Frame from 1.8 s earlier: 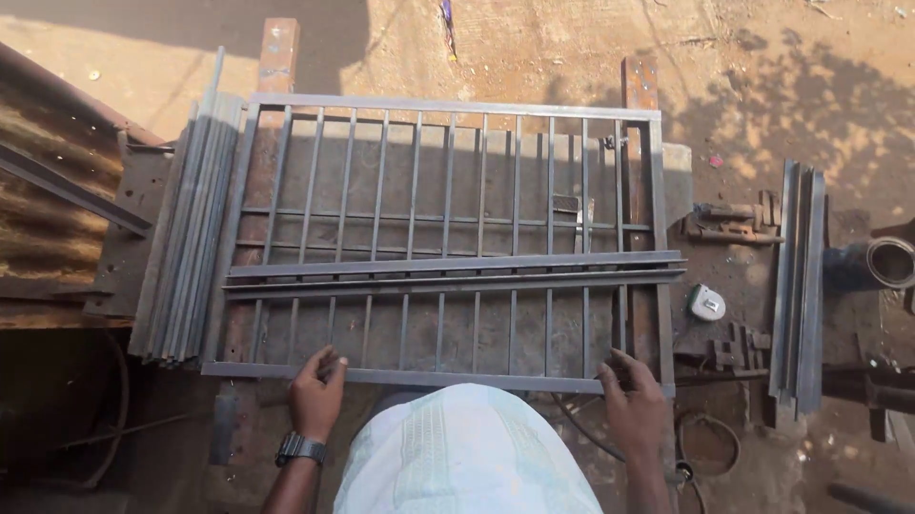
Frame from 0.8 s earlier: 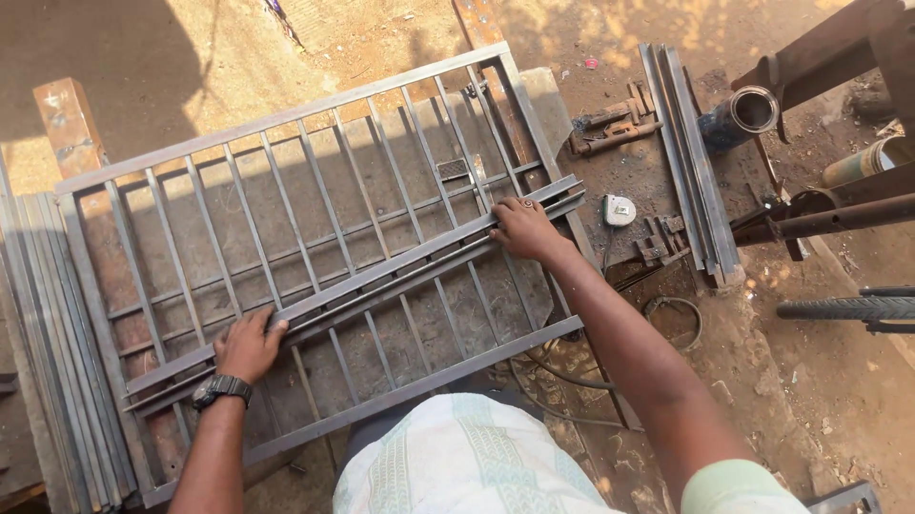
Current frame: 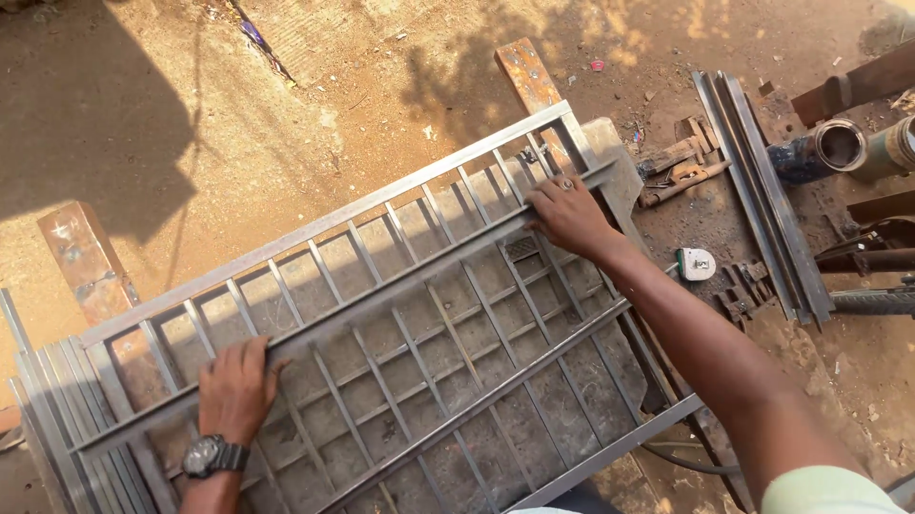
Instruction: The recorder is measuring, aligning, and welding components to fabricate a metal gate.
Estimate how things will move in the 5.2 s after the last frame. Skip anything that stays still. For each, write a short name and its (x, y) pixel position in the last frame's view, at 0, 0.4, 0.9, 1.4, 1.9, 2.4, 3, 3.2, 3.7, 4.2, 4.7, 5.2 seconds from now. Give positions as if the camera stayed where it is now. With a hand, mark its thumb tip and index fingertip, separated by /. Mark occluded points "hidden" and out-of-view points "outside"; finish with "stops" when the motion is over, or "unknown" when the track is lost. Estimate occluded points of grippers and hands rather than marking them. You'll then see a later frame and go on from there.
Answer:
long steel angle bar: (365, 303) (319, 220) (321, 223) (318, 225) (334, 237) stops
long steel angle bar: (465, 414) (465, 414) (465, 414) (465, 414) (465, 414) (455, 422) (475, 501) outside (469, 508) (462, 494) (453, 482) (447, 477)
left hand: (288, 362)/(265, 342) (250, 267)/(225, 252) (251, 271)/(230, 256) (248, 272)/(225, 258) (297, 424)/(287, 424) (390, 485)/(355, 463) outside outside outside stops
right hand: (525, 229)/(527, 201) (475, 156)/(478, 133) (472, 163)/(474, 142) (474, 160)/(473, 140) (548, 341)/(546, 334) (565, 364)/(561, 335) (621, 460)/(622, 441) (627, 488)/(625, 470) (616, 495)/(616, 475) (614, 491)/(613, 469) (713, 413)/(727, 393) (713, 418)/(724, 395)

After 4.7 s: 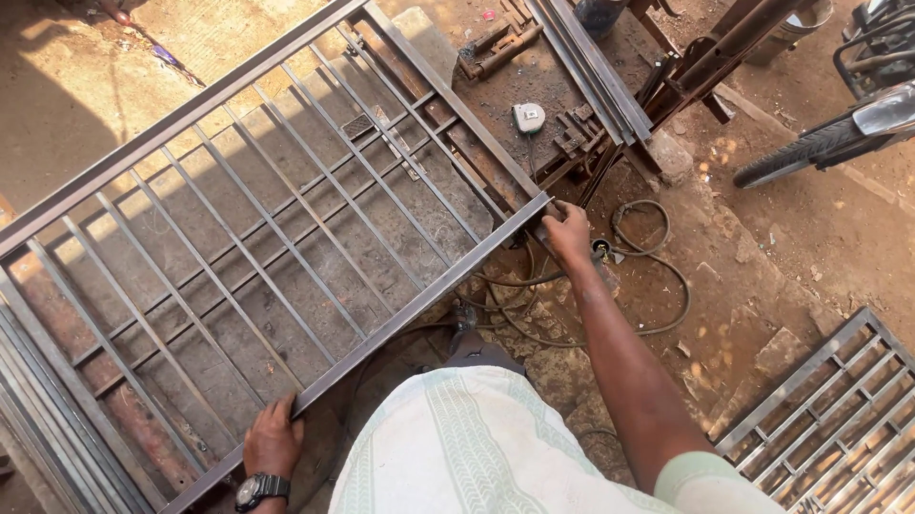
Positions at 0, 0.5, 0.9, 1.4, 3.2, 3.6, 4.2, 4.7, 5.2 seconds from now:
long steel angle bar: (360, 351) (361, 354) (353, 356) (357, 350) (425, 325) stops
short steel angle bar: hidden hidden hidden hidden (607, 57) (627, 51) (607, 102) (511, 57) (464, 110)
left hand: (298, 420)/(291, 393) (299, 420)/(295, 394) (320, 419)/(286, 389) (267, 449)/(249, 418) unknown
right hand: (548, 217)/(564, 202) (552, 224)/(557, 202) (549, 222)/(568, 197) (479, 261)/(467, 248) (654, 151)/(664, 143) (680, 145)/(681, 147) (608, 156)/(607, 161) (603, 155)/(608, 138) (522, 168)/(524, 158)

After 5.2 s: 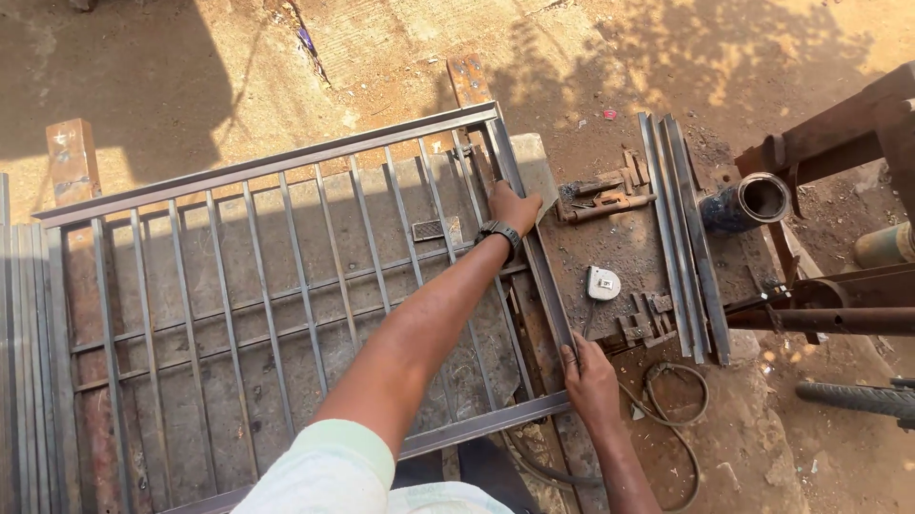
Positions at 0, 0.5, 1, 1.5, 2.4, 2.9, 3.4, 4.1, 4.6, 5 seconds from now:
long steel angle bar: (393, 450) (393, 450) (393, 450) (393, 450) (393, 450) (393, 450) (459, 425) (409, 434) stops
left hand: (535, 194)/(509, 186) (531, 195)/(511, 197) (533, 193)/(509, 192) (531, 191)/(508, 189) (522, 178)/(492, 158) (556, 299)/(534, 259) (580, 340)/(545, 309) (575, 335)/(537, 308) stops
right hand: (564, 348)/(572, 334) (557, 329)/(564, 316) (554, 326)/(561, 311) (553, 324)/(562, 309) (624, 328)/(629, 318) (649, 451)/(649, 450) (543, 436)/(549, 413) (541, 428)/(544, 410) stops

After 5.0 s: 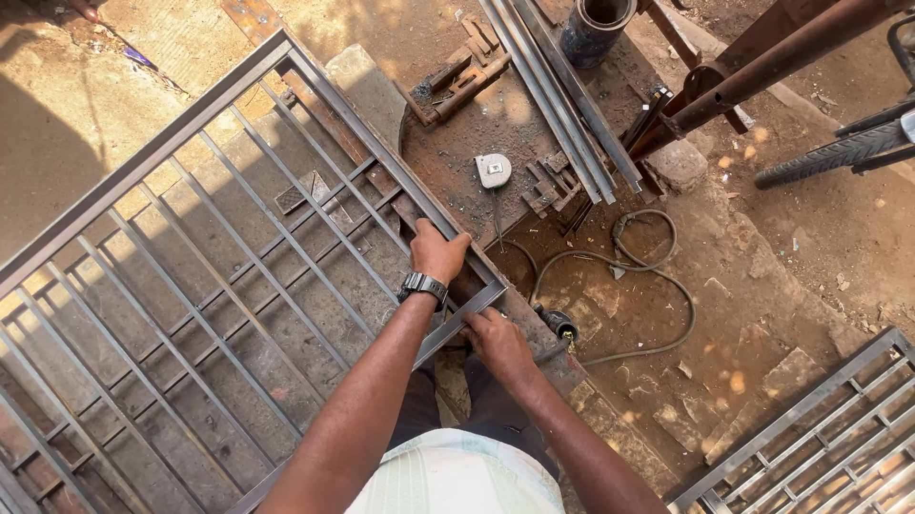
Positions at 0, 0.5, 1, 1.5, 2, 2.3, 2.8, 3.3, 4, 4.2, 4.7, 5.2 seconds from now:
long steel angle bar: (372, 393) (371, 392) (390, 382) stops
welding electrode holder: (559, 326) (559, 326) (559, 326) (572, 335) (638, 335) (606, 270) (493, 42) (337, 7) (324, 17) (320, 18) (308, 34) (292, 60)
left hand: (465, 236)/(427, 229) (465, 236)/(428, 233) (462, 234)/(426, 231) (468, 241)/(430, 235) (452, 223)/(417, 219) (363, 106)/(332, 118) (344, 93)/(315, 93) (336, 98)/(307, 99) (332, 99)/(300, 96) (335, 97)/(302, 98) (333, 91)/(315, 105) (339, 89)/(326, 111)
right hand: (466, 333)/(465, 317) (462, 335)/(463, 319) (561, 302)/(572, 290) (553, 310)/(551, 316) (632, 336)/(635, 342) unknown

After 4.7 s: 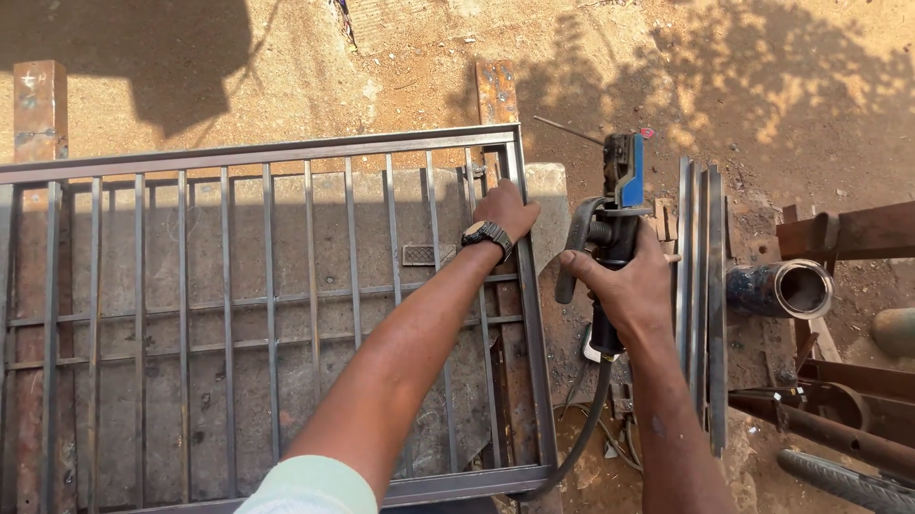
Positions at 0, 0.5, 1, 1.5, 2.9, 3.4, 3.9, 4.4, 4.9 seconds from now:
welding electrode holder: (612, 236) (560, 217) (551, 215) (565, 211) (565, 219) (560, 221) stops
left hand: (535, 203)/(507, 197) (541, 204)/(511, 207) (537, 204)/(511, 211) (533, 196)/(509, 211) (529, 179)/(506, 178) (527, 185)/(474, 111) (526, 185)/(472, 115) stops
right hand: (563, 256)/(606, 236) (521, 252)/(564, 213) (512, 247)/(555, 208) (522, 245)/(567, 207) (519, 256)/(576, 212) (516, 246)/(574, 211) (516, 250)/(590, 215) (510, 243)/(563, 206) (514, 244)/(560, 206)

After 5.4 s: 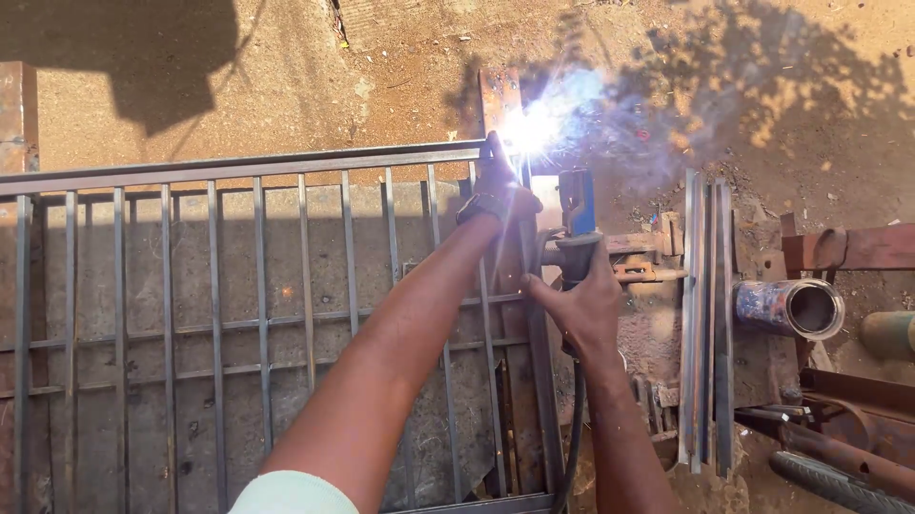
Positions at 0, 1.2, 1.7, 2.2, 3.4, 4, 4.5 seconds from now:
long steel angle bar: (472, 508) (472, 508) (472, 508) (472, 508) outside outside outside
short steel angle bar: (536, 310) (542, 310) (562, 342) (562, 346) (508, 386) stops
welding electrode holder: (575, 251) (666, 509) outside outside outside outside outside
left hand: (537, 208)/(482, 131) (547, 209)/(495, 135) (548, 414)/(573, 408) (553, 411)/(568, 409) outside/(273, 501) outside/(276, 497) (267, 512)/(277, 489)
right hand: (528, 277)/(575, 240) outside/(662, 485) outside outside outside outside outside

